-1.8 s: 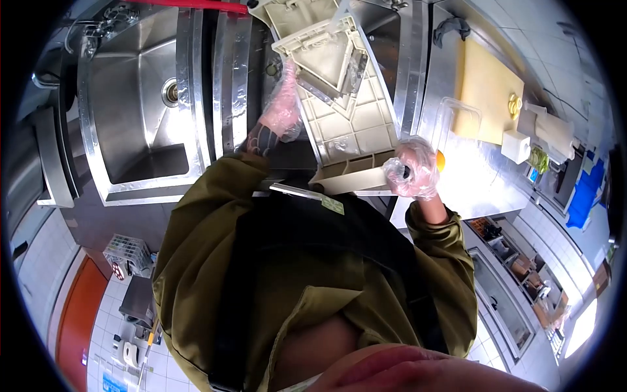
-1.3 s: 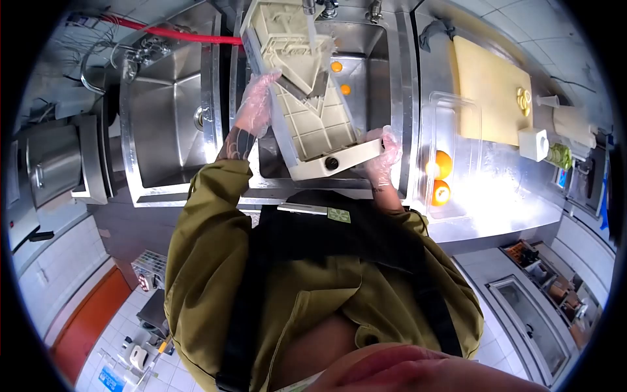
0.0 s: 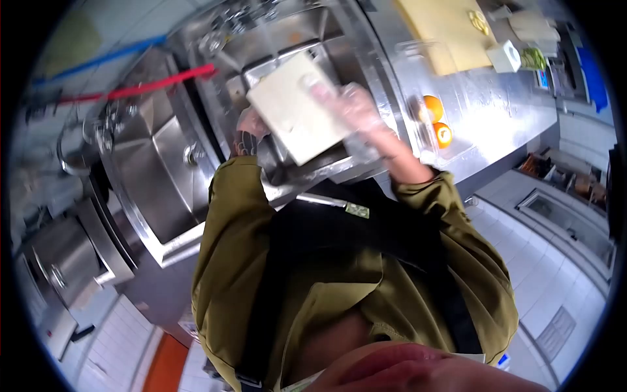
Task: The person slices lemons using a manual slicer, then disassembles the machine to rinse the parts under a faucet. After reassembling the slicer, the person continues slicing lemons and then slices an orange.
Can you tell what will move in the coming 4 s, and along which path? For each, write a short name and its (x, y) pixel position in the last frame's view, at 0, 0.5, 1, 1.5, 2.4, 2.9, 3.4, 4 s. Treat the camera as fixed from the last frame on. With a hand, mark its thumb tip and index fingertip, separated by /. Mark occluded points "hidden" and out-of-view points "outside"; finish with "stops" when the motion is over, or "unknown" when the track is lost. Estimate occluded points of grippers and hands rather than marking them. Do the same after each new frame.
cream mandoline slicer: (299, 108) (383, 77) (472, 140) (571, 156) (535, 104) (486, 59) (463, 33) (460, 25)
teal sliding food holder: hidden (290, 126) (359, 102) (544, 111) (525, 147) (504, 112) (487, 73) (478, 38)
left hand: (264, 102)/(272, 97) (299, 104)/(324, 105) (309, 71)/(330, 70) (514, 88)/(512, 83) (488, 139)/(489, 141) (489, 120)/(490, 119) (486, 91)/(488, 92) (482, 65)/(484, 66)
right hand: (313, 91)/(324, 108) (475, 158)/(474, 41) (562, 187)/(553, 160) (568, 173)/(560, 159) (550, 82)/(541, 76) (515, 1)/(506, 0) outside (513, 45)/(510, 24)

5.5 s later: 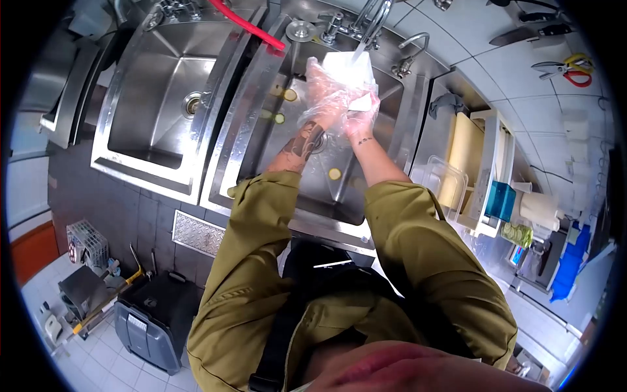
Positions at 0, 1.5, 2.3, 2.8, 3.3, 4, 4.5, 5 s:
white plastic pusher block: (348, 74) (351, 132) (529, 233) (510, 240) (506, 246) (536, 228) (532, 211) (518, 216)
orange: (414, 224) (414, 224) (416, 228) (492, 209) (494, 200) (494, 201) (494, 201) hidden
left hand: (365, 90)/(314, 62) (315, 131)/(339, 120) (444, 229)/(442, 205) (508, 222)/(502, 203) (498, 210)/(504, 197) (444, 204)/(438, 196) (465, 218)/(463, 208) (485, 210)/(480, 198)
right hand: (372, 90)/(351, 77) (377, 79)/(374, 76) (538, 241)/(539, 232) (512, 254)/(512, 239) (506, 259)/(507, 248) (536, 238)/(545, 216) (531, 221)/(545, 190) (515, 226)/(531, 193)

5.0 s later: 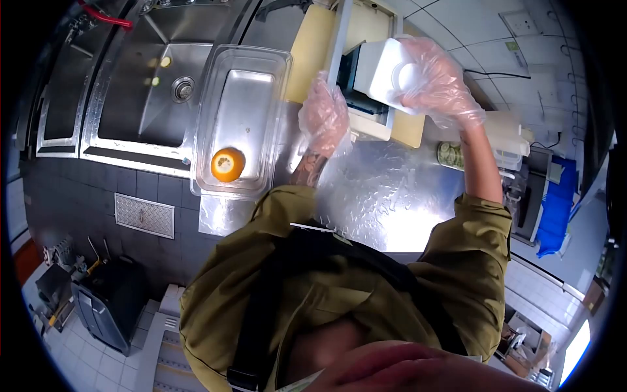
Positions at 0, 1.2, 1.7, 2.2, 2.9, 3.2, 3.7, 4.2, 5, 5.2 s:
teal sliding food holder: (353, 83) (368, 45) (371, 28) (367, 38) (371, 29) (354, 62) (372, 29) (375, 28) (363, 45) (356, 65)
white plastic pusher block: (386, 73) (387, 34) (382, 28) (377, 23) (383, 16) (377, 46) hidden hidden (385, 29) (380, 51)
left hand: (340, 92)/(325, 77) (335, 84)/(323, 71) (332, 81)/(322, 68) (333, 84)/(324, 70) (332, 86)/(325, 69) stops
right hand: (399, 99)/(401, 35) (383, 2)/outside outside (380, 6)/outside outside (371, 47)/(394, 29) outside outside (372, 33)/(397, 16) (369, 51)/(391, 35)

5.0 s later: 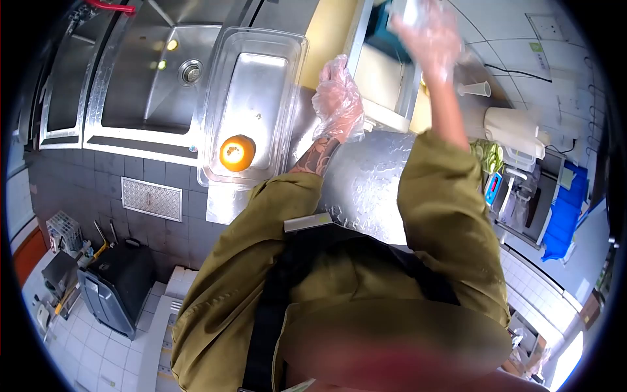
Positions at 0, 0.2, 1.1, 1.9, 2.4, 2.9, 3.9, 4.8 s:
cream mandoline slicer: (382, 59) (382, 58) (383, 56) (386, 52) (385, 53) (385, 53) (388, 45) (387, 52)
teal sliding food holder: (384, 32) (375, 52) (394, 14) (373, 62) (391, 22) (396, 13) (372, 70) (394, 11)
white plastic pusher block: (409, 18) (404, 40) hidden (400, 51) (407, 7) (406, 23) (400, 65) outside
right hand: (395, 20)/(423, 5) (393, 40)/(417, 25) outside (386, 46)/(416, 33) (402, 6)/outside outside (381, 63)/(410, 44) outside

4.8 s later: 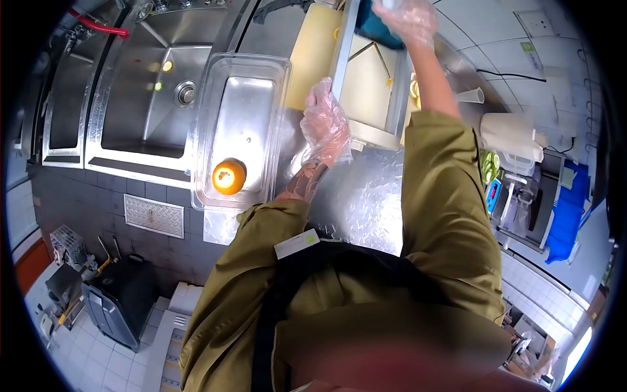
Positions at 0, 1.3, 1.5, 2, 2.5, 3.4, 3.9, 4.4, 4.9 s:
teal sliding food holder: (377, 24) (376, 31) (376, 35) (376, 25) (355, 84) (370, 32) (353, 92) (376, 23) (363, 77)
white plastic pusher block: (390, 8) (386, 17) (386, 18) (388, 7) (381, 73) (387, 11) (378, 84) (391, 5) (385, 63)
orange: hidden hidden hidden hidden hidden hidden hidden (375, 41) (364, 104)
right hand: outside (373, 7)/outside (369, 19)/(395, 5) (376, 3)/outside (360, 75)/(387, 58) (377, 14)/(392, 5) (355, 90)/(385, 70) outside (389, 92)/(384, 38)

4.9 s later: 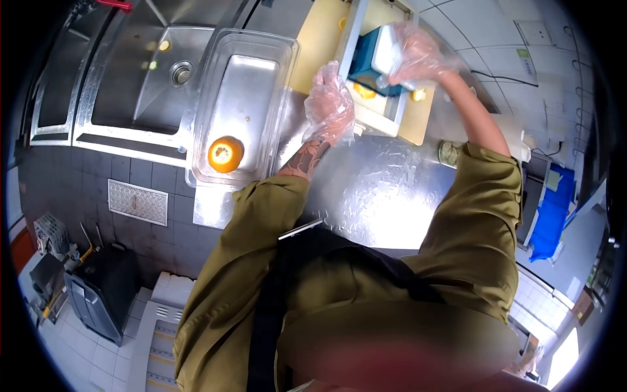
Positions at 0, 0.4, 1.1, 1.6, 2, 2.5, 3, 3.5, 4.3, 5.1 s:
cream mandoline slicer: (375, 61) (375, 64) (361, 58) stops
teal sliding food holder: (368, 64) (364, 81) (394, 54) (386, 54) (386, 55) (386, 57) (385, 52) (373, 46) (381, 53) (395, 55)
white plastic pusher block: (391, 53) (396, 72) (433, 168) (423, 164) (422, 166) (416, 163) (414, 162) (418, 169) (420, 163) (419, 164)
orange: (364, 91) (380, 95) (409, 103) (409, 103) (409, 103) (409, 103) (409, 103) (409, 103) (409, 103) (378, 84)
left hand: (339, 81)/(335, 66) (338, 82)/(332, 64) (378, 86)/(401, 72) (375, 91)/(382, 71) (376, 96)/(381, 72) (382, 100)/(385, 72) (377, 90)/(378, 65) (355, 65)/(350, 60) (375, 82)/(366, 75) (370, 82)/(375, 70)
right hand: (393, 80)/(391, 30) (409, 96)/(418, 37) (455, 188)/(447, 165) (446, 185)/(436, 161) (444, 188)/(435, 166) (440, 183)/(429, 162) (436, 184)/(426, 161) (437, 188)/(429, 168) (441, 183)/(430, 163) (439, 184)/(430, 162)

